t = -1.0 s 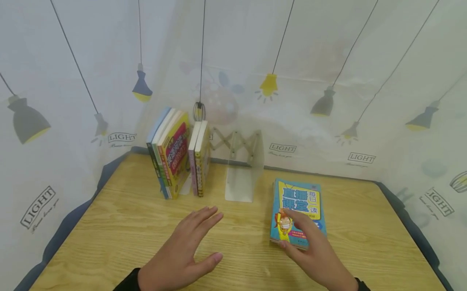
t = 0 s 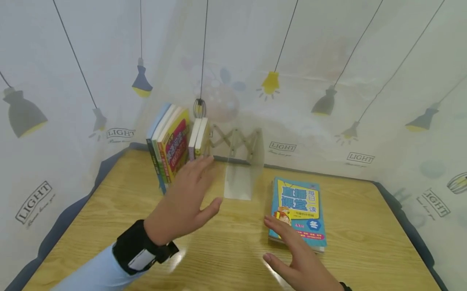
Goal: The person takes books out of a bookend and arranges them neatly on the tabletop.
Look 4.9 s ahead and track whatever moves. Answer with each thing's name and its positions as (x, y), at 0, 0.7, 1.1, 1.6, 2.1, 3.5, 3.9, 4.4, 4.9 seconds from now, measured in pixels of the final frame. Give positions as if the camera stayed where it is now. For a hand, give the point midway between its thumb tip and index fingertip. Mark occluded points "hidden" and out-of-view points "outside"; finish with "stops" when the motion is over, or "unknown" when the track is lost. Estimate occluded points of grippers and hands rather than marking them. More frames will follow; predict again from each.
yellow Diary of a Wimpy Kid book: (203, 148) (203, 148) (204, 155) (207, 156) (210, 158) (236, 239) (243, 253) (264, 237) (299, 214)
left hand: (223, 180) (215, 132) (217, 136) (221, 142) (225, 151) (230, 248) (229, 251) (224, 234) (222, 235)
right hand: (262, 232) (259, 231) (255, 235) (251, 236) (250, 237) (258, 232) (258, 254) (283, 232) (311, 210)

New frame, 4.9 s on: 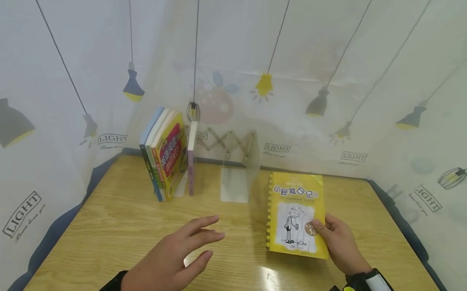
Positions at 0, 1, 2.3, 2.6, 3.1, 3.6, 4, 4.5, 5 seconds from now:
purple and white paperback book: (192, 158) (192, 158) (192, 158) (192, 158) (192, 158) (193, 158) (191, 160) (203, 160) (207, 178)
left hand: (220, 240) (221, 236) (212, 213) (205, 169) (206, 132) (203, 140) (200, 148) (209, 165) (211, 180)
right hand: (308, 210) (315, 209) (258, 238) (257, 241) (256, 246) (253, 247) (253, 246) (257, 247) (264, 246)

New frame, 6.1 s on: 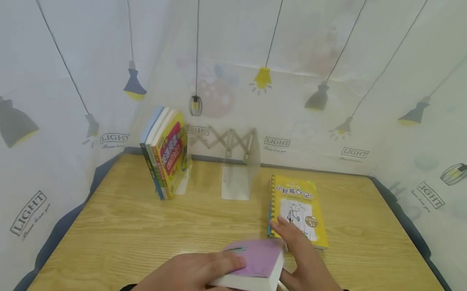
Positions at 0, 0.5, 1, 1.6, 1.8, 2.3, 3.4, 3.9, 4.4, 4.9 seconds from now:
purple and white paperback book: (250, 264) (249, 268) (292, 213) (297, 211) stops
left hand: (238, 278) (238, 277) (220, 239) (217, 237) (218, 237) (219, 236) (208, 201) (177, 134) (173, 132) (172, 139)
right hand: (270, 241) (270, 246) (303, 219) (314, 210) (313, 209) (315, 211) (258, 229) (260, 229) (258, 231) (256, 233)

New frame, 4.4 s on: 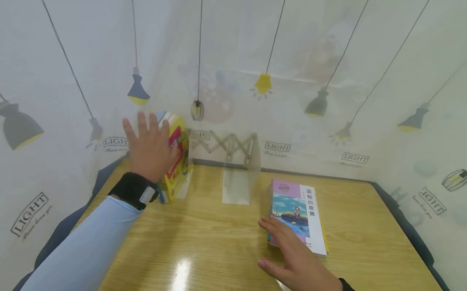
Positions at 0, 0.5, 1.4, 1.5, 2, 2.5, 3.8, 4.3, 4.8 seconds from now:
yellow and magenta English workbook: (174, 158) (173, 158) (171, 162) (171, 163) (168, 170) (170, 194) (226, 247) (229, 249) (226, 253)
left hand: (175, 135) (173, 143) (166, 162) (166, 165) (158, 178) (157, 197) (199, 219) (194, 215) (194, 215)
right hand: (258, 235) (256, 237) (255, 239) (255, 239) (257, 240) (257, 242) (254, 252) (249, 256) (247, 257)

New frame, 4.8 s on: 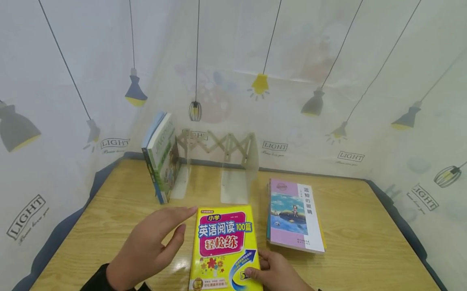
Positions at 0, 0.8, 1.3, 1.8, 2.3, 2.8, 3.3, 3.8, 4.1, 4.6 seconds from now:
green and white Wizard of Oz book: (163, 158) (163, 158) (163, 158) (163, 158) (163, 158) (163, 158) (173, 160) (171, 165) (170, 170) (166, 181)
left hand: (194, 215) (205, 223) (207, 220) (188, 178) (176, 144) (167, 141) (167, 152) (160, 172) (157, 182) (146, 189)
right hand: (246, 255) (254, 243) (261, 227) (263, 224) (263, 225) (262, 228) stops

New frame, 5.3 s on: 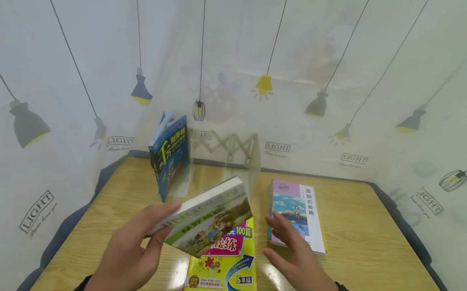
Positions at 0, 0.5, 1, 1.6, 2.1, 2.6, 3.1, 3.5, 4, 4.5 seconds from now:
green and white Wizard of Oz book: (204, 217) (229, 252) (233, 241) (225, 248) stops
left hand: (180, 214) (197, 237) (195, 214) (202, 226) (205, 228) (207, 225) (208, 217) (207, 209) (190, 153) (168, 130)
right hand: (267, 225) (265, 245) (264, 240) (253, 240) (252, 240) (254, 238) (257, 220) (258, 219) (259, 220) (257, 223)

